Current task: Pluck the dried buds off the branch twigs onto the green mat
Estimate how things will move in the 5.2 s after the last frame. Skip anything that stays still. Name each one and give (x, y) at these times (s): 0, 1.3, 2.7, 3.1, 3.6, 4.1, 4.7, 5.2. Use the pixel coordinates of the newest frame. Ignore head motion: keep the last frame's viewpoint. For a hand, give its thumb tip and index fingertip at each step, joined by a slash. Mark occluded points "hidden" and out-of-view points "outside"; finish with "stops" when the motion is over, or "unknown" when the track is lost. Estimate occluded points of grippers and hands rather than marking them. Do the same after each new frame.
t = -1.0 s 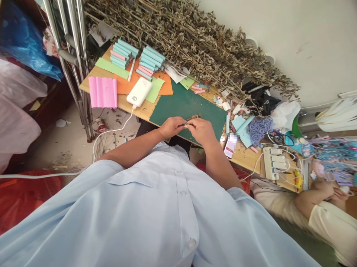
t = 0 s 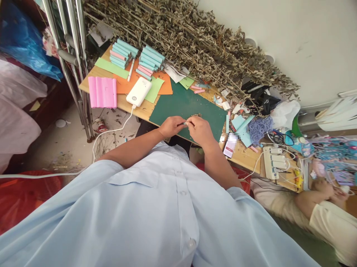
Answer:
right hand: (188, 123)/(185, 125) (188, 123)/(185, 125) (188, 123)/(185, 124) (187, 121)/(185, 116) (189, 125)/(182, 117) (187, 125)/(182, 122) stops

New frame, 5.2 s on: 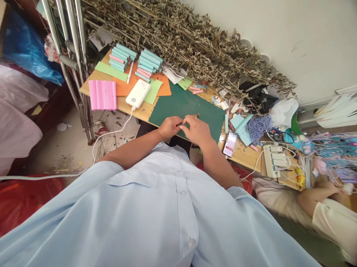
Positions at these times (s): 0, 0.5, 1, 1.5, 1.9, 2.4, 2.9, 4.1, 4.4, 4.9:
right hand: (182, 126)/(182, 124) (201, 123)/(198, 122) (193, 125)/(192, 124) (193, 128)/(193, 125) (194, 127)/(193, 127) (190, 122)/(191, 122) (187, 121)/(187, 120) (185, 123)/(183, 125) stops

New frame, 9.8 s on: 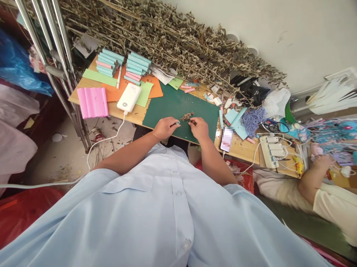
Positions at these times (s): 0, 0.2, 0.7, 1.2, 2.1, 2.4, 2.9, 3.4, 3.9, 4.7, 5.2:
right hand: (190, 123)/(189, 121) (190, 123)/(189, 123) (187, 122)/(187, 121) (179, 123)/(177, 123) (176, 127)/(177, 126) (190, 119)/(187, 118) (192, 122)/(190, 120) (191, 123)/(190, 122) (194, 122)/(193, 122) (192, 120)/(193, 121) (181, 122)/(181, 123)

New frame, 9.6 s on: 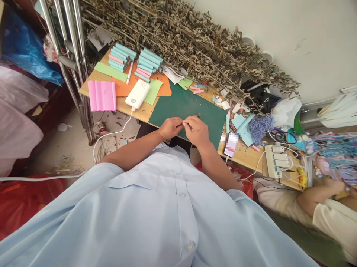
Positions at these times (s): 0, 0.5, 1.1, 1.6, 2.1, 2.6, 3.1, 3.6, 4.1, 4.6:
right hand: (186, 123)/(181, 123) (187, 126)/(182, 124) (183, 127)/(182, 126) (187, 125)/(185, 123) (186, 128)/(183, 124) (185, 129)/(183, 125) (197, 122)/(197, 119) (196, 122)/(194, 122) (187, 124)/(185, 125) (187, 125)/(184, 127)

